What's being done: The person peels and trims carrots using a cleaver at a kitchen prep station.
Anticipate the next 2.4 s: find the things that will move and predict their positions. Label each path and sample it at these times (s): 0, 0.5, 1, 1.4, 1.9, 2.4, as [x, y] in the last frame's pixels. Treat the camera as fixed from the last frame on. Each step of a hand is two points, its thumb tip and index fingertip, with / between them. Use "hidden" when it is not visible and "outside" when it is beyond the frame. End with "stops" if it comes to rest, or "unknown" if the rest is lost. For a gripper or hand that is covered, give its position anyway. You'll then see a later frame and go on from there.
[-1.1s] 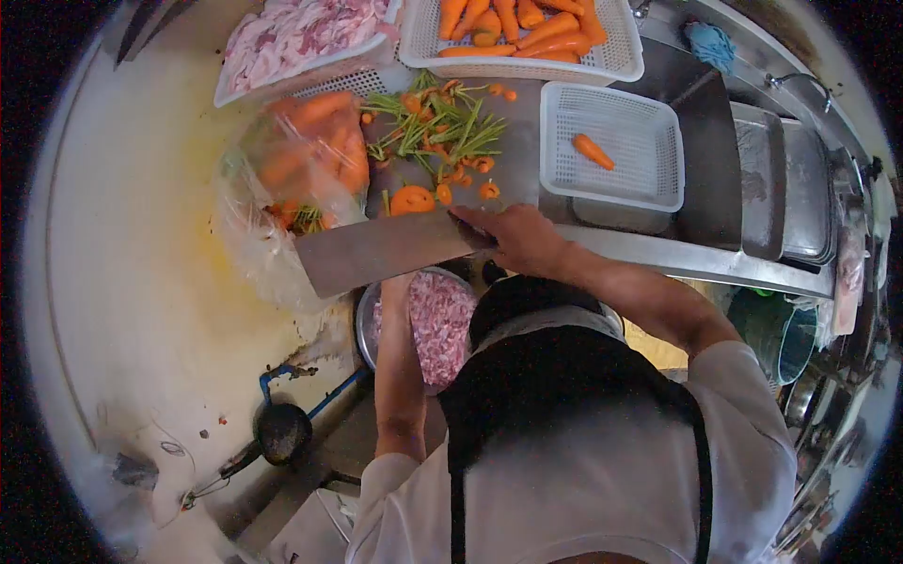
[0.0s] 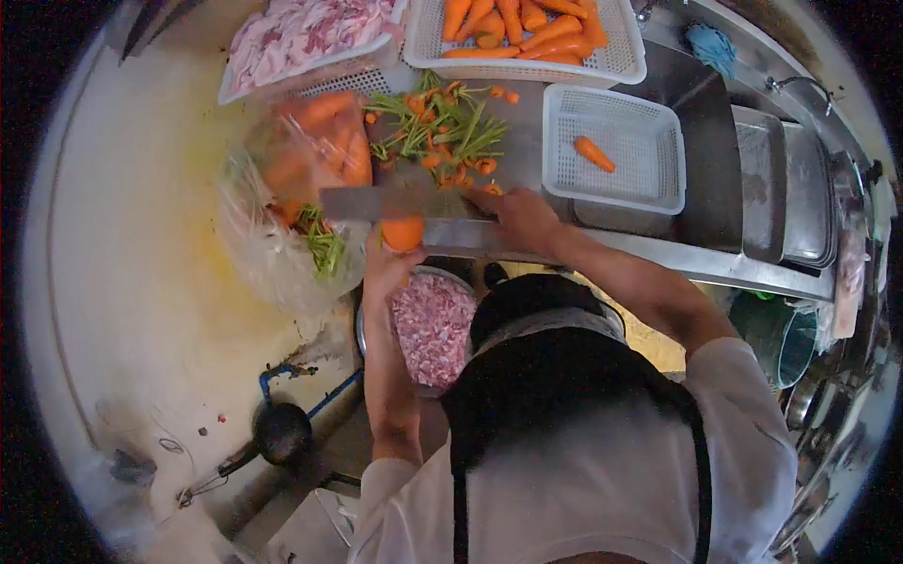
steel cleaver: [402, 203] [408, 216] [519, 156] [572, 153] [554, 166] [539, 184]
large thick carrot: [402, 233] [407, 239] [427, 181] [451, 1] [477, 3] [477, 3]
left hand: [423, 247]/[411, 226] [425, 258]/[418, 242] [401, 157]/[430, 152] [437, 83]/[431, 78] [309, 186]/[304, 183] [297, 239]/[285, 224]
right hand: [490, 222]/[467, 193] [488, 224]/[467, 196] [540, 225]/[541, 221] [571, 225]/[572, 229] [567, 236]/[571, 246] [559, 242]/[557, 235]

